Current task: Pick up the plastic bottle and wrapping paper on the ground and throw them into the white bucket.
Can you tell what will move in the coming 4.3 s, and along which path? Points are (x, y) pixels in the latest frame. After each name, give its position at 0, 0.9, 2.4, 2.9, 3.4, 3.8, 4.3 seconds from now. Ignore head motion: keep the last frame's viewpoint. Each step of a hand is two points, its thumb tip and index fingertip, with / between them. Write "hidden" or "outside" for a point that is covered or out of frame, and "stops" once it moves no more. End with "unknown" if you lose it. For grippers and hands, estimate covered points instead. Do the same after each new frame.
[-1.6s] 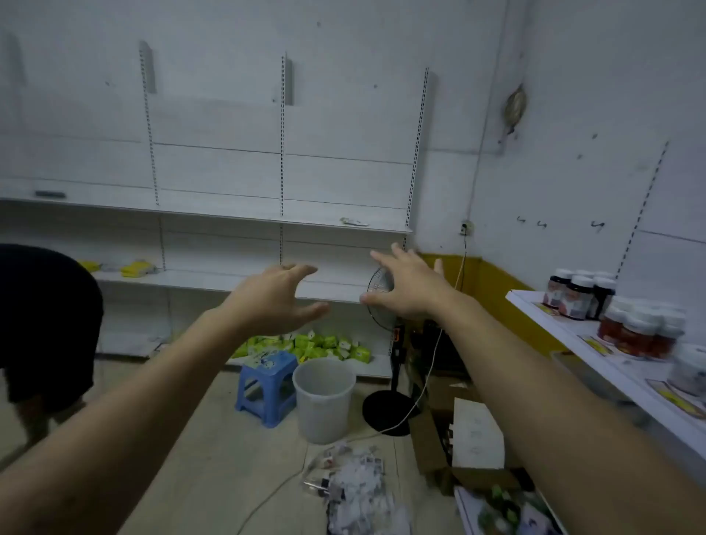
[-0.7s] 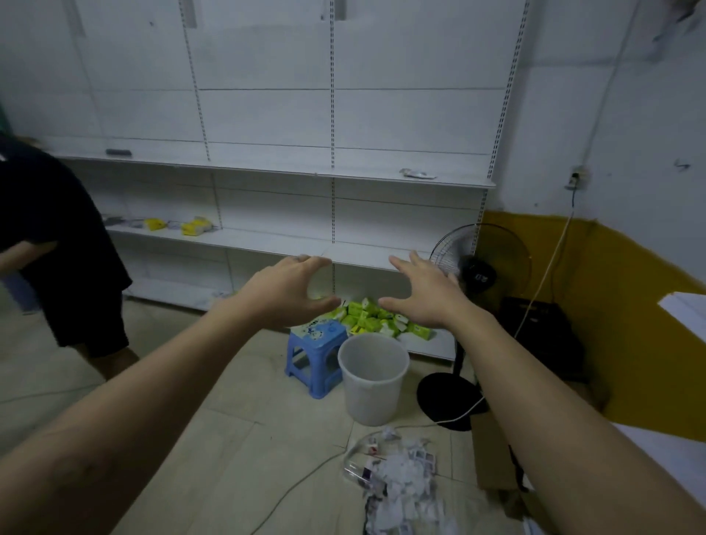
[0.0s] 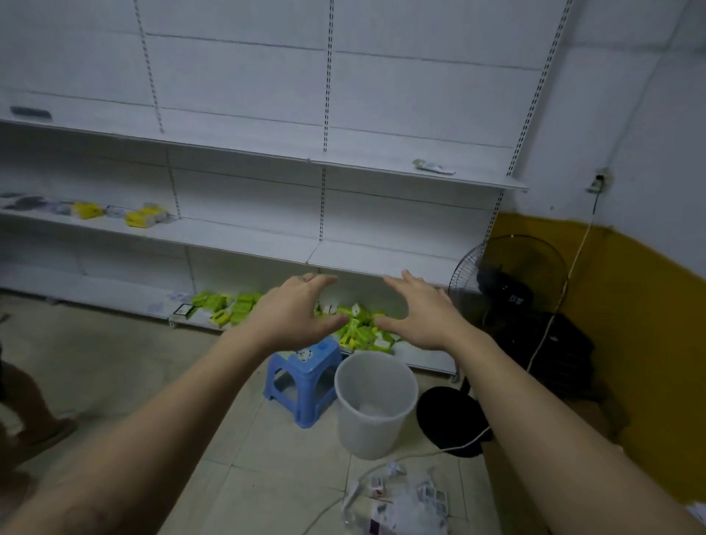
clear plastic bottle with white label: hidden hidden (396, 490) (398, 486) (420, 475) (455, 422) (369, 408)
small white paper scrap: hidden hidden (427, 511) (418, 505) (426, 501) (442, 441) (377, 413)
left hand: (351, 312)/(338, 268) (419, 326)/(424, 309) (386, 496)/(403, 476) (398, 489)/(408, 465) (417, 475)/(426, 455) (435, 432)/(442, 410) (397, 392)/(398, 375)
right hand: (373, 317)/(385, 270) (436, 344)/(456, 332) (404, 510)/(424, 508) (408, 501)/(426, 502) (424, 498)/(427, 499) (439, 442)/(442, 443) (399, 407)/(405, 402)

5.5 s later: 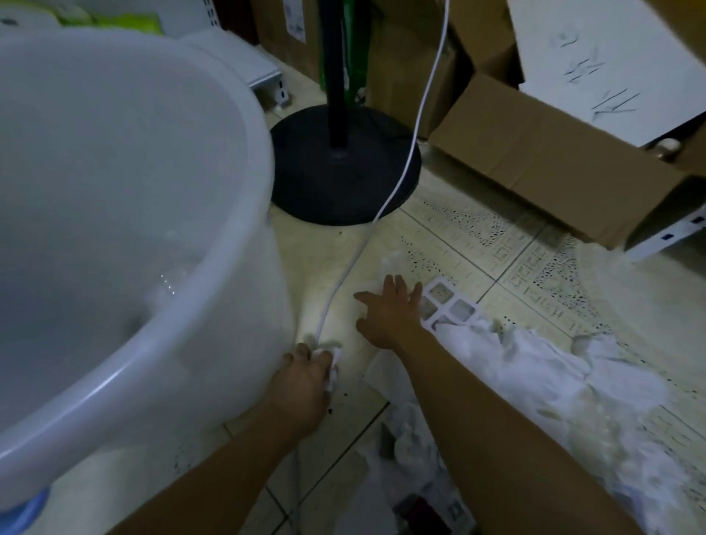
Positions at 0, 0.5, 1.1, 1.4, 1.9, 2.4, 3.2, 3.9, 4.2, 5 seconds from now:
crumpled printed white paper: (329, 364) (371, 321) (355, 51) outside hidden hidden hidden hidden hidden hidden
white tissue piece: (394, 268) (399, 270) (479, 111) (154, 141) hidden hidden hidden hidden hidden hidden
large crumpled white tissue: hidden hidden hidden hidden (458, 474) (458, 474) (487, 406) hidden hidden hidden
left hand: (326, 376)/(329, 354) (373, 337)/(369, 320) (375, 124)/(369, 58) (51, 196)/(33, 138) (385, 239)/(395, 180) (419, 360)/(416, 330) (410, 364)/(399, 375) (422, 272)/(429, 292) (388, 116)/(395, 79) (483, 266)/(482, 197)
right hand: (361, 319)/(360, 292) (401, 280)/(403, 270) (528, 83)/(508, 90) (139, 117)/(65, 86) (383, 213)/(391, 167) (462, 352)/(468, 324) (483, 348)/(485, 349) (534, 282)/(512, 274) (580, 34)/(457, 91) (443, 232)/(455, 190)

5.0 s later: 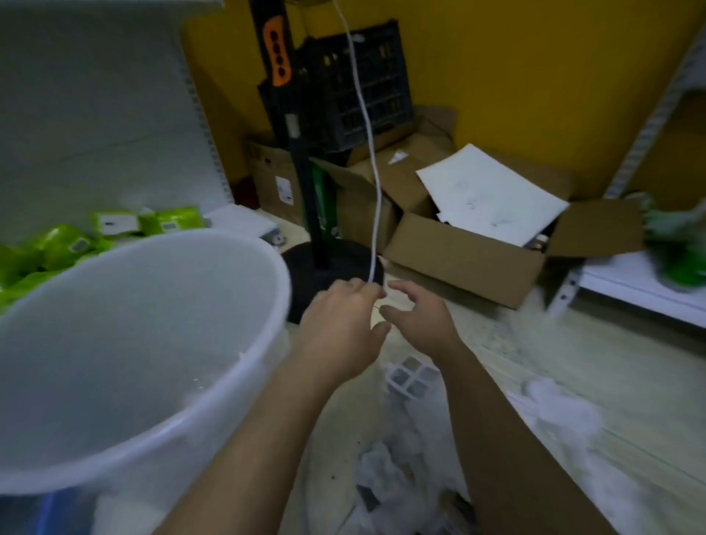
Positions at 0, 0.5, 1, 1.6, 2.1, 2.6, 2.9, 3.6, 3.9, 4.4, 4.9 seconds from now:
crumpled white tissue: hidden (419, 478) (397, 487) (400, 483) (388, 429) (375, 321) (289, 250) hidden hidden hidden hidden
crumpled white tissue: hidden (473, 417) (450, 428) (438, 416) (433, 400) (412, 315) (354, 257) hidden hidden hidden hidden
left hand: (390, 314)/(385, 283) (426, 474)/(422, 447) (385, 474)/(380, 433) (384, 454)/(383, 452) (380, 403)/(381, 421) (394, 314)/(388, 323) (280, 248)/(289, 228) (441, 308)/(436, 283) (582, 406)/(568, 368) outside outside
right hand: (381, 306)/(385, 283) (474, 439)/(489, 409) (462, 431)/(467, 429) (433, 397)/(433, 408) (426, 383)/(421, 386) (414, 305)/(399, 302) (359, 257)/(351, 232) (434, 273)/(431, 243) (645, 391)/(632, 347) outside outside

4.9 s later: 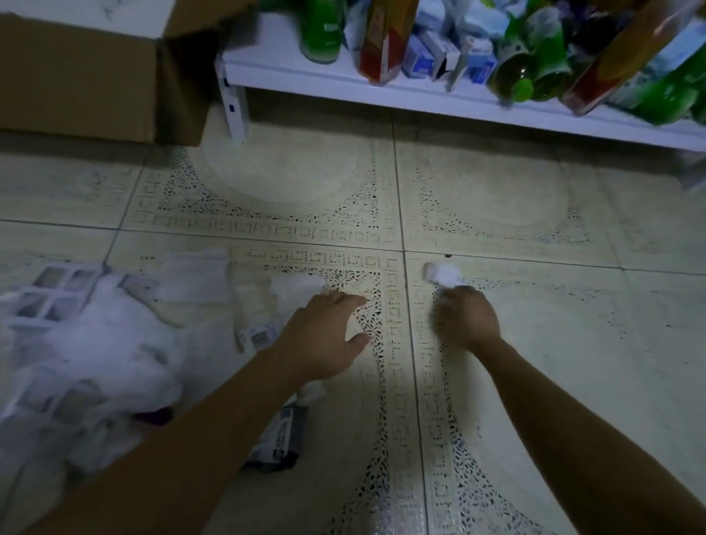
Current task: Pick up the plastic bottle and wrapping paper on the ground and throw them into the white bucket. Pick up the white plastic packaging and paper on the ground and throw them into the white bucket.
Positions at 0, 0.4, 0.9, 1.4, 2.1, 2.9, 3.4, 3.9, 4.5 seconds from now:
clear plastic bottle with barcode label: (259, 325) (269, 332) (255, 301) outside hidden hidden hidden hidden hidden
white tissue piece: (445, 276) (298, 307) (277, 305) outside hidden hidden hidden hidden hidden
white plastic grid packaging: (55, 292) (55, 292) (55, 292) (55, 292) (55, 292) (55, 292) (55, 292) (60, 287) (5, 296)
white tissue square: (194, 277) (194, 277) (194, 277) (194, 277) (194, 277) (194, 277) (194, 277) (183, 268) (129, 262)
left hand: (369, 331)/(365, 293) (279, 354)/(259, 298) (288, 331)/(225, 269) outside unknown
right hand: (450, 305)/(444, 311) (310, 322)/(300, 319) (292, 324)/(286, 333) (136, 58)/(110, 94) unknown

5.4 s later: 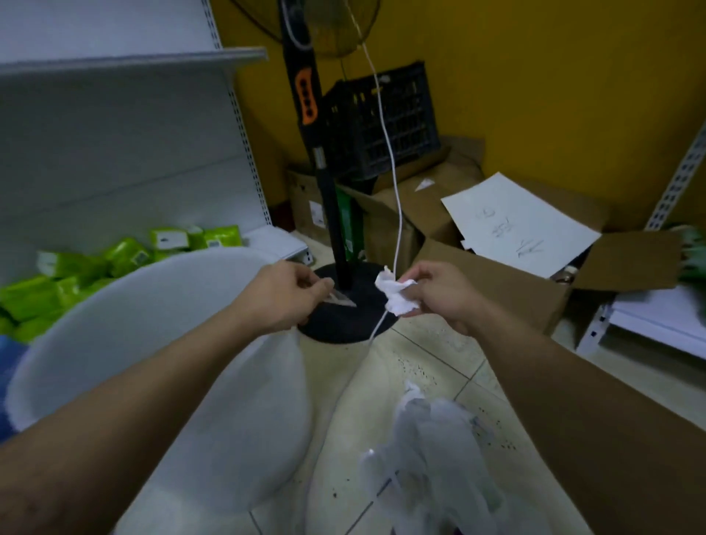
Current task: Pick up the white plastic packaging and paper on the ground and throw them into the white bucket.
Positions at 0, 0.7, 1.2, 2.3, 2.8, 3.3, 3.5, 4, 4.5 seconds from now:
white plastic grid packaging: (336, 296) (225, 363) hidden hidden hidden hidden hidden hidden hidden
small twisted white tissue: (411, 394) (411, 394) (411, 394) (395, 424) (384, 410) (370, 427) (368, 435) (363, 457) (373, 369)
white tissue sheet: (441, 441) (441, 441) (441, 441) (461, 448) (454, 470) (442, 483) (442, 483) (443, 476) (430, 365)
left hand: (328, 278)/(326, 292) (249, 294)/(249, 272) (408, 406)/(410, 378) (399, 432)/(389, 421) (384, 415)/(376, 418) (366, 412)/(362, 432) (356, 411)/(342, 451) (384, 451)/(362, 469) (363, 356)/(374, 361)
right hand: (408, 294)/(402, 290) (283, 292)/(293, 255) (459, 391)/(457, 374) (448, 427)/(462, 434) (449, 444)/(453, 446) (435, 441)/(445, 442) (443, 477)/(444, 459) (454, 476)/(456, 465) (417, 335)/(410, 346)

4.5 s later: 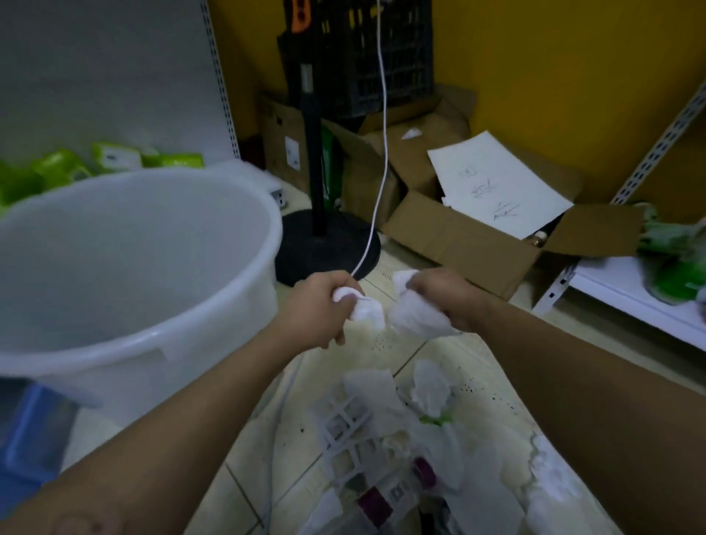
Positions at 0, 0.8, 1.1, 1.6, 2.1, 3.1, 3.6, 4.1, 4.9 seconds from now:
small twisted white tissue: (362, 308) (156, 237) (172, 309) hidden hidden hidden hidden hidden hidden
white tissue sheet: (417, 309) (214, 202) (227, 269) hidden hidden hidden hidden hidden hidden
white plastic grid packaging: (340, 414) (340, 414) (340, 414) (340, 414) (347, 405) (345, 378) (346, 386) (358, 287) hidden
crumpled white tissue: (431, 386) (431, 386) (431, 386) (431, 386) (419, 379) (419, 370) (423, 374) (405, 278) hidden
left hand: (352, 295)/(363, 300) (157, 233)/(149, 228) (209, 218)/(204, 193) (375, 345)/(375, 320) (353, 429)/(332, 384) (326, 388)/(341, 368) (358, 389)/(357, 397) (346, 283)/(339, 296) (249, 228)/(240, 203)
right hand: (405, 279)/(396, 291) (211, 206)/(210, 197) (250, 222)/(242, 203) (419, 333)/(416, 306) (426, 400)/(424, 370) (422, 377)/(414, 379) (424, 368)/(406, 362) (405, 271)/(381, 268) (267, 242)/(283, 190)

